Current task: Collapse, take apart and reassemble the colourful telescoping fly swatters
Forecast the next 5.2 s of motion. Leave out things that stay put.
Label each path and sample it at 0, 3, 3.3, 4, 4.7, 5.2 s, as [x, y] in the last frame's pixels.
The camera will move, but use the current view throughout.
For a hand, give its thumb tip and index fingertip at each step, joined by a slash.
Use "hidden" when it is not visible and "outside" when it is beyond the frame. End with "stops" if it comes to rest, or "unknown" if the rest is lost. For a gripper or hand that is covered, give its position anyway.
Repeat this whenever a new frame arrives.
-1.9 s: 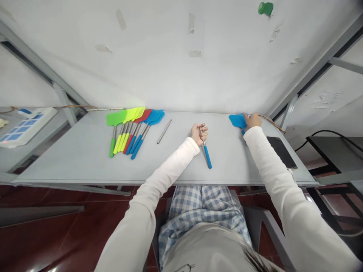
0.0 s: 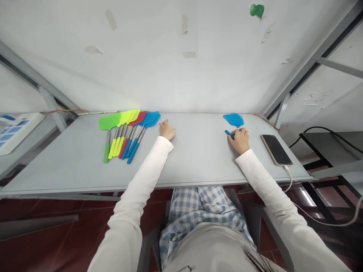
steel telescoping rod: [167, 124] [159, 138] stops
blue handle grip: [230, 134] [245, 140] stops
blue swatter head: [152, 119] [240, 112] [239, 114] [238, 118] [247, 124] [247, 124]
steel telescoping rod: [141, 135] [206, 139] [199, 133] [197, 129] [188, 122] [191, 128]
blue handle grip: [133, 153] [198, 166] [194, 159] [201, 153] [200, 131] [205, 142]
left hand: [174, 131]/[170, 122] [211, 126]/[207, 137] [202, 114]/[196, 128] [193, 111]/[197, 119] [178, 104]/[181, 116] [178, 105]/[175, 114]
right hand: [229, 136]/[233, 133] [245, 110]/[245, 112] unknown

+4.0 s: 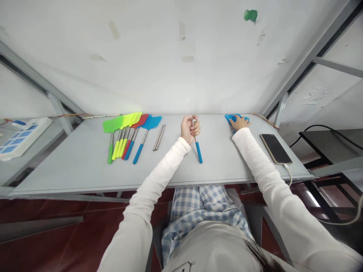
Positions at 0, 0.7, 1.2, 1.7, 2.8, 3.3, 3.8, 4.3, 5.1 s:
blue swatter head: [237, 119] [244, 124] stops
steel telescoping rod: [195, 129] [186, 123] [189, 128] hidden [160, 140] stops
blue handle grip: [199, 153] [199, 132] [204, 142] [233, 135] [242, 136] [242, 141] stops
blue swatter head: [154, 122] [154, 122] [154, 122] [154, 122] hidden [213, 109] [210, 102] [237, 94] [231, 120]
steel telescoping rod: [145, 137] [145, 137] [145, 137] [145, 137] hidden [189, 127] [207, 131] [205, 139] [186, 132]
blue handle grip: [138, 153] [138, 153] [138, 153] [138, 153] hidden hidden [206, 157] [195, 170] [194, 157]
left hand: [192, 112]/[195, 120] [178, 106]/[180, 117] [178, 106]/[175, 116] unknown
right hand: [229, 120]/[235, 116] [198, 134]/[199, 138] [202, 140]/[207, 149] [231, 136]/[233, 136] [241, 138]/[249, 133] [212, 125]/[210, 123] [210, 109]/[208, 114] [234, 93]/[230, 100] [234, 118]/[241, 116]

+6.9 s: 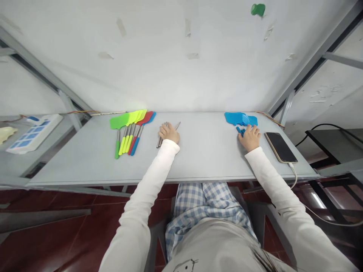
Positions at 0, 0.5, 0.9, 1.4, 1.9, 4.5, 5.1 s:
steel telescoping rod: [175, 129] [167, 135] stops
blue swatter head: [153, 116] [153, 116] [152, 120] [228, 105] [223, 108] [249, 118] [254, 118]
steel telescoping rod: [140, 131] [144, 131] [146, 130] [205, 136] [212, 134] [194, 137] [191, 132]
blue handle grip: [135, 147] [135, 147] [155, 150] [189, 156] [204, 156] [208, 166] [211, 157]
left hand: [176, 134]/[169, 124] [154, 130]/[149, 127] [150, 135]/[147, 132] [207, 136]/[208, 127] [220, 118]/[217, 127] [187, 112]/[188, 123] [179, 110]/[183, 120]
right hand: [240, 133]/[248, 127] [243, 131]/[250, 127] [246, 129]/[248, 125] [215, 125]/[208, 120] [220, 106]/[211, 112] [245, 113]/[254, 113] [225, 121]/[223, 126]

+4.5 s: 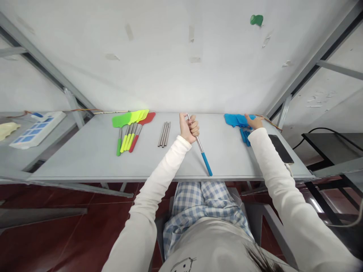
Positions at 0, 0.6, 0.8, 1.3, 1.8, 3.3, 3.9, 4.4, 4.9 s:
steel telescoping rod: [195, 134] [192, 130] [189, 121] [195, 118] [200, 116] [174, 129] [173, 127] [171, 129] [170, 134]
blue handle grip: [207, 164] [210, 155] [209, 139] [210, 128] [210, 129] [230, 132] [240, 130] [238, 135] [238, 135]
left hand: [188, 112]/[188, 123] [180, 110]/[184, 119] [170, 102]/[178, 111] [184, 106]/[193, 107] [203, 114]/[204, 117] [178, 116]/[178, 115] [175, 134]/[175, 126] [170, 132]/[166, 128] [144, 133]/[139, 130]
right hand: [244, 115]/[253, 115] [224, 122]/[222, 127] [205, 137]/[204, 144] [206, 129]/[211, 134] [205, 127]/[209, 135] [225, 133]/[225, 139] [238, 129]/[242, 126] [250, 121]/[257, 121] [248, 123]/[255, 120]

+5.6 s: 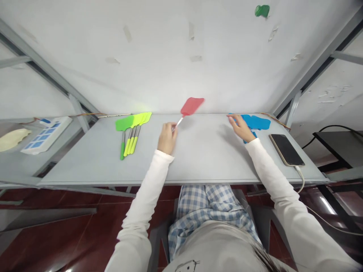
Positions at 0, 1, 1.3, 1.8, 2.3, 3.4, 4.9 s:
red swatter head: [192, 106] [221, 107] [221, 108] [223, 104] [215, 111] [208, 108] [250, 89]
steel telescoping rod: [178, 123] [214, 132] [214, 134] [215, 132] [210, 138] [209, 134] [198, 133]
red handle grip: hidden [208, 155] [208, 157] [207, 162] [205, 164] [209, 160] [202, 172]
left hand: [176, 129]/[177, 126] [218, 120]/[219, 126] [219, 122]/[219, 128] [218, 125]/[217, 132] [215, 121]/[214, 128] [210, 118]/[211, 124] [199, 115]/[199, 127]
right hand: [229, 118]/[225, 117] [220, 104]/[214, 111] [221, 104]/[215, 111] [222, 100]/[216, 108] [218, 105]/[210, 117] [211, 102]/[207, 112] [253, 84]/[250, 93]

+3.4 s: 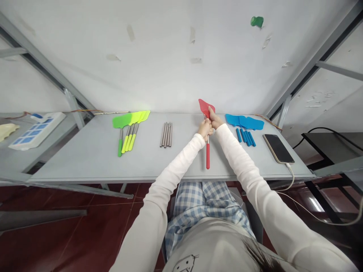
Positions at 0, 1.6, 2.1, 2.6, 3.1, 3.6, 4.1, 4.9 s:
red swatter head: [206, 108] [246, 91] [243, 101] [240, 110] [236, 119] stops
steel telescoping rod: [208, 132] [198, 129] [198, 132] [199, 132] [186, 120] [189, 123] [196, 127] [176, 118]
red handle grip: [208, 156] [202, 165] [205, 166] [209, 166] [209, 140] [210, 134] [214, 131] [213, 140]
left hand: [208, 118]/[210, 123] [198, 114]/[199, 125] [195, 117]/[196, 125] [196, 114]/[197, 125] [170, 109]/[182, 118] [169, 109]/[180, 118] [184, 120]/[193, 121] [172, 101]/[168, 111]
right hand: [209, 103]/[205, 112] [249, 87]/[246, 95] unknown

